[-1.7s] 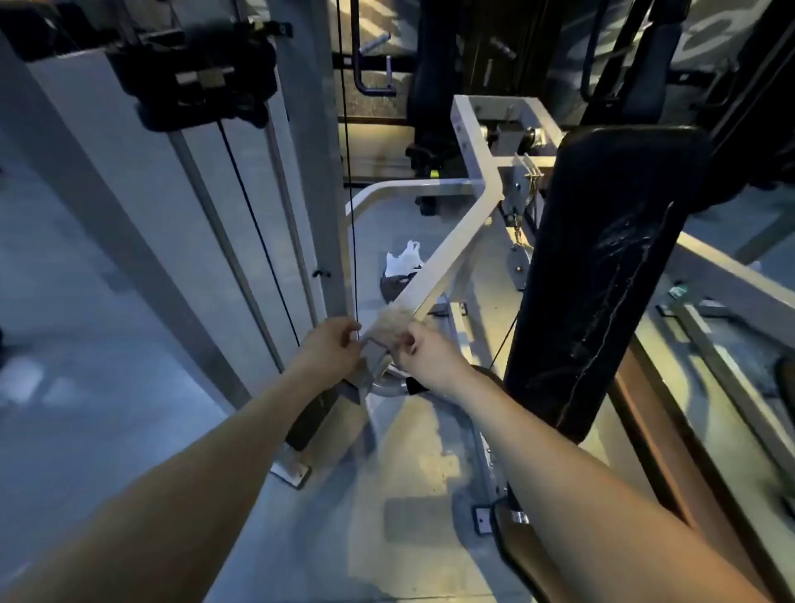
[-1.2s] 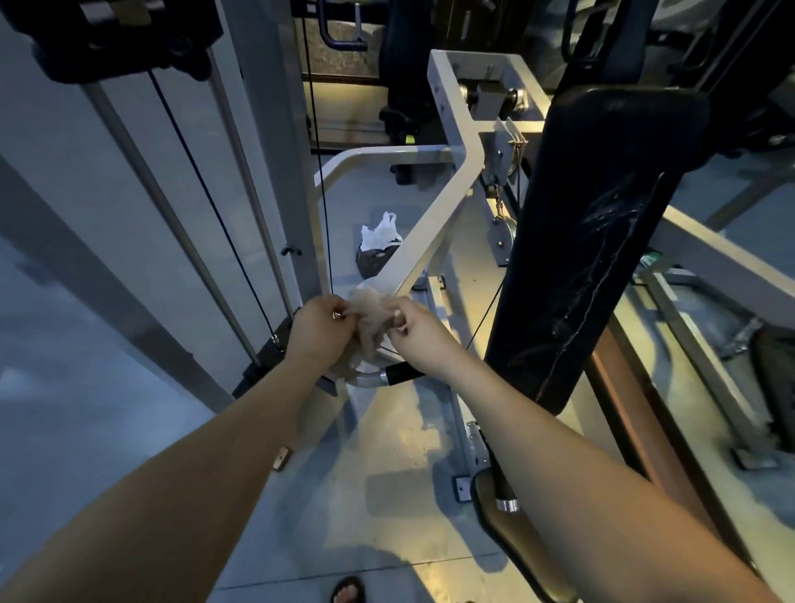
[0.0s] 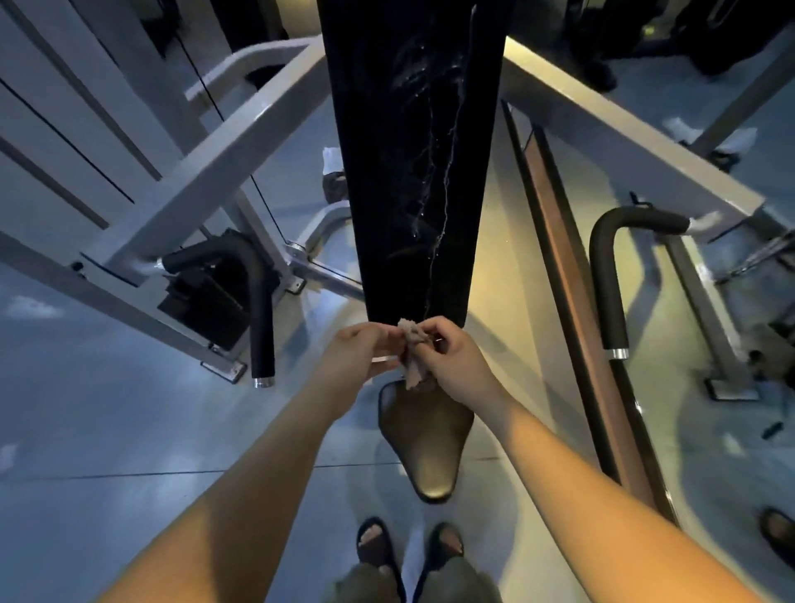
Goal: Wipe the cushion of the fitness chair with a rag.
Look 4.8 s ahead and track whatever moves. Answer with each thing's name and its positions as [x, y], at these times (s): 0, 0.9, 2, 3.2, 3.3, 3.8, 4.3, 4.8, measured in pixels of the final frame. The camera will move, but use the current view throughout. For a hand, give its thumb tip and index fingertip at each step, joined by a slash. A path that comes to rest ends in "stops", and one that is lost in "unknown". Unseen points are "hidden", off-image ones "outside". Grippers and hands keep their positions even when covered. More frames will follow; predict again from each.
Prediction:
small beige rag: [414, 348] [438, 363] [422, 338] [404, 333] [424, 329] [435, 329] [455, 324] [446, 335]
left hand: [385, 336]/[404, 338] [395, 354]/[378, 344] [385, 326]/[370, 314] [384, 328]/[369, 315] [383, 328]/[369, 316] [385, 329]/[366, 324] [416, 349]/[420, 330] [406, 352]/[418, 328]
right hand: [409, 341]/[409, 336] [438, 355]/[442, 354] [424, 345]/[423, 334] [411, 343]/[407, 333] [432, 334]/[429, 328] [441, 334]/[439, 329] [459, 327]/[456, 322] [451, 343]/[445, 339]

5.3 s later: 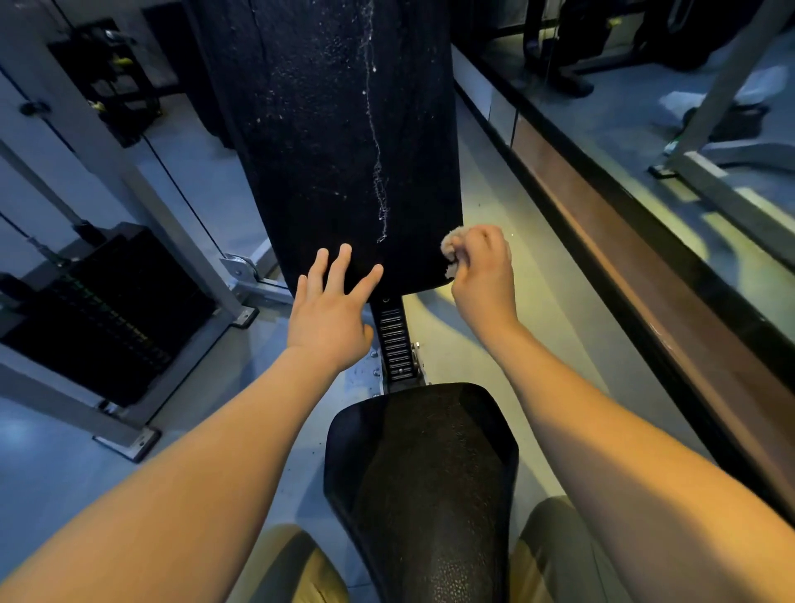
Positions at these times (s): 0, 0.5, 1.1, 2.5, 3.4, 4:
small beige rag: [452, 247] [424, 215] [412, 223] [388, 265] [372, 246] [368, 214]
left hand: [366, 317]/[377, 260] [365, 318]/[375, 259] [365, 319]/[375, 259] [360, 330]/[373, 269] [325, 335]/[330, 271] [333, 330]/[330, 268]
right hand: [467, 260]/[447, 255] [443, 221]/[425, 218] [430, 232]/[414, 228] [404, 274]/[391, 272] [393, 257]/[376, 251] [381, 227]/[369, 220]

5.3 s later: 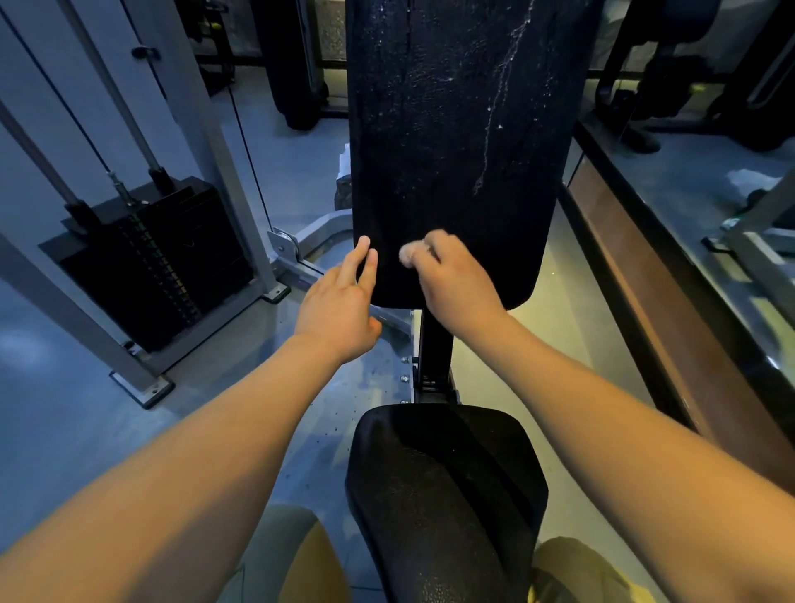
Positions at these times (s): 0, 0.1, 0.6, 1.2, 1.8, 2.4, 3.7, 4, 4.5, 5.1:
small beige rag: [409, 254] [409, 248] [411, 200] [394, 222] [396, 231] [412, 253] [485, 210] [504, 193] [438, 197] [499, 169]
left hand: [375, 314]/[370, 245] [377, 314]/[369, 245] [372, 314]/[371, 247] [362, 308]/[362, 239] [358, 309]/[363, 239] [361, 311]/[366, 243] [404, 287]/[377, 208] stops
right hand: [427, 268]/[413, 257] [427, 260]/[416, 252] [430, 206]/[420, 209] [413, 234]/[400, 231] [418, 243]/[405, 242] [437, 271]/[416, 262] [492, 222]/[484, 208] [514, 208]/[504, 196] [449, 216]/[438, 203] [506, 184]/[500, 172]

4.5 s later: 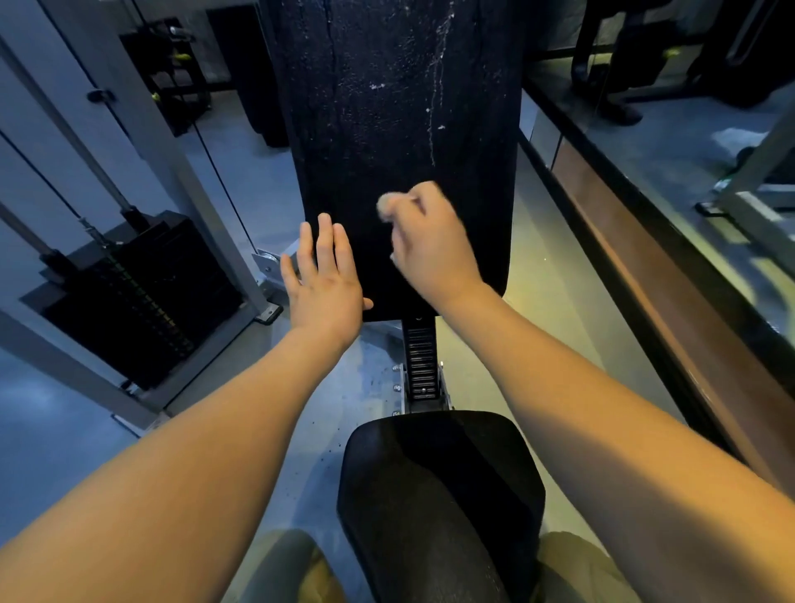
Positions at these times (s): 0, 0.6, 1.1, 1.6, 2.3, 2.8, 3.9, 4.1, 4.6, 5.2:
small beige rag: [389, 206] [446, 169] [480, 156] [437, 231] [512, 252] [517, 246] [511, 253] [519, 250] [505, 252] [510, 244]
left hand: [370, 297]/[327, 225] [371, 298]/[328, 226] [369, 298]/[331, 228] [370, 296]/[331, 227] [384, 303]/[384, 236] [436, 292]/[469, 225] stops
right hand: [403, 223]/[390, 212] [456, 184]/[449, 173] [492, 178]/[485, 168] [466, 250]/[440, 242] [530, 240]/[519, 243] [527, 240]/[522, 247] [519, 222]/[528, 241] [517, 249]/[514, 226] [515, 246]/[515, 224] [529, 236]/[511, 256]

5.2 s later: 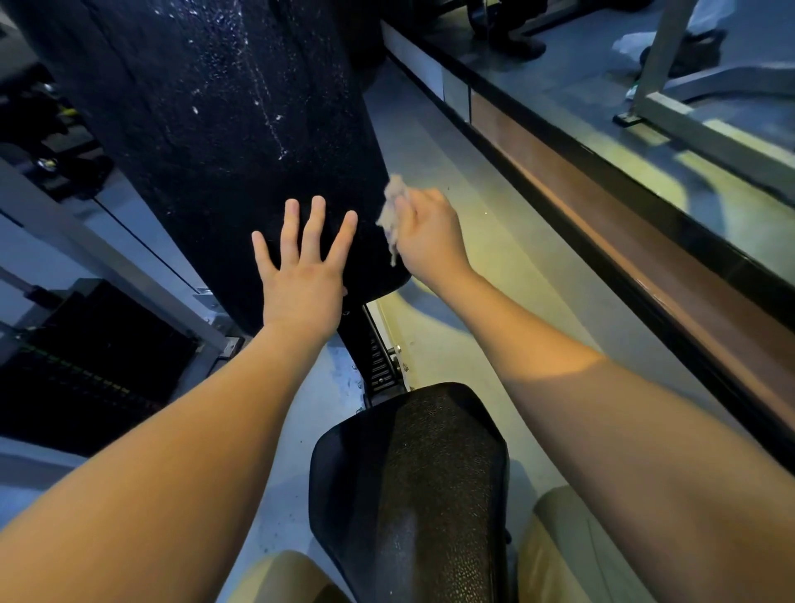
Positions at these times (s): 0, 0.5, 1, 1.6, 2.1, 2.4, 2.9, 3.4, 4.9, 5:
small beige rag: [391, 214] [399, 201] [365, 126] [349, 157] [326, 113] [363, 177] [400, 226] [407, 222] [412, 232] [416, 245]
left hand: [342, 283]/[343, 209] [338, 282]/[343, 209] [337, 281]/[342, 207] [335, 282]/[340, 207] [334, 284]/[341, 211] [336, 286]/[341, 212] [338, 285]/[343, 214] [335, 288]/[343, 214] [365, 288]/[370, 205] [365, 288]/[370, 206]
right hand: [407, 201]/[397, 226] [401, 191]/[397, 209] [372, 102]/[363, 131] [359, 179]/[357, 132] [350, 135]/[328, 94] [384, 191]/[369, 149] [407, 210]/[399, 232] [416, 212]/[394, 223] [419, 215]/[420, 243] [426, 230]/[425, 255]

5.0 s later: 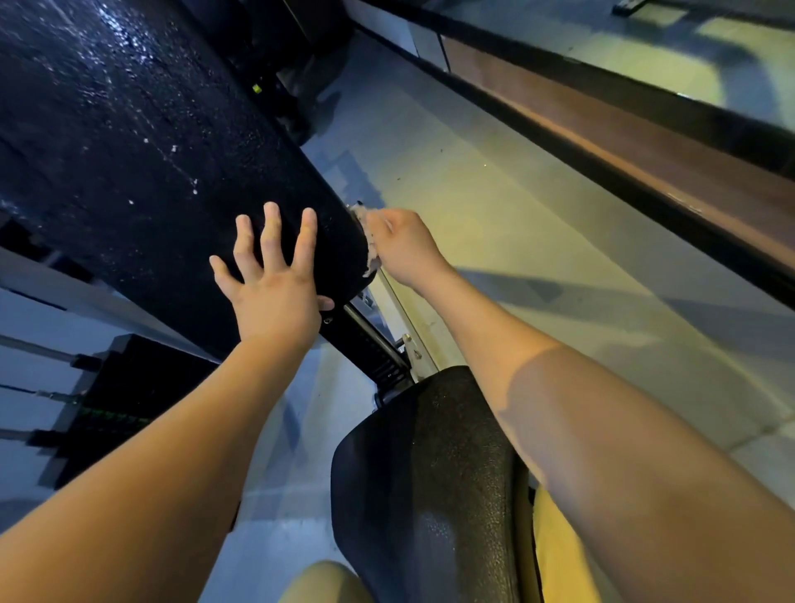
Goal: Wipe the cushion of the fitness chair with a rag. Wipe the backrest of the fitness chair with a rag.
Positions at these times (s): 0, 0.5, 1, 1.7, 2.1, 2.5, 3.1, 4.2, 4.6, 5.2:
small beige rag: [366, 236] [361, 309] [354, 311] [342, 325] [325, 354] [292, 378] [286, 350] [178, 332] [208, 350] [160, 329]
left hand: [329, 295]/[302, 210] [328, 294]/[299, 210] [320, 304]/[297, 217] [272, 341]/[263, 273] [274, 357]/[278, 346] [291, 376]/[299, 371] [287, 355]/[279, 344] [179, 345]/[176, 319] [206, 365]/[201, 334] [159, 347]/[147, 320]
right hand: [375, 216]/[378, 245] [375, 301]/[359, 304] [369, 306]/[355, 316] [349, 323]/[331, 321] [327, 340]/[328, 334] [298, 324]/[300, 325] [296, 306]/[290, 291] [213, 324]/[204, 297] stops

